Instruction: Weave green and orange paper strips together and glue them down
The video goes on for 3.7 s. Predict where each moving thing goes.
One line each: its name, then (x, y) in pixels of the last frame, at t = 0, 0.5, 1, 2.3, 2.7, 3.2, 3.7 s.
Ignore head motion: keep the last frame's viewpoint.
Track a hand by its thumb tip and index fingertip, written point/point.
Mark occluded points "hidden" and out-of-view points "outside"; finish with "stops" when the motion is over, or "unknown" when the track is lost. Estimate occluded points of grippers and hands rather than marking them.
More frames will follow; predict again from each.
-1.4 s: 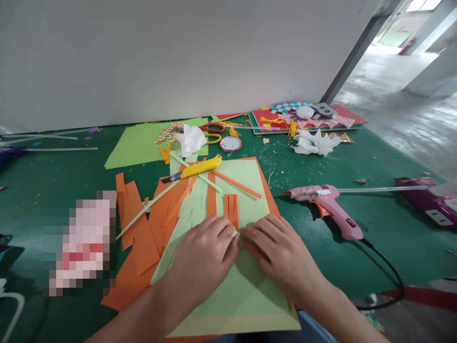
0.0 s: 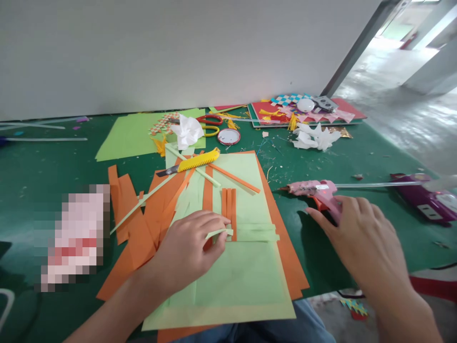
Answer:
pink hot glue gun: (328, 195) (289, 201) (277, 205) (312, 202) (326, 205) (334, 207) (334, 206)
left hand: (223, 231)/(228, 236) (222, 231)/(228, 234) (222, 232)/(227, 235) (226, 231)/(229, 230) (232, 232)/(236, 229) (232, 231)/(238, 225) (234, 232)/(236, 225)
right hand: (311, 211)/(330, 204) (289, 217)/(299, 205) (279, 224)/(286, 211) (304, 223)/(321, 206) (317, 225)/(333, 207) (325, 227)/(342, 211) (324, 226)/(342, 211)

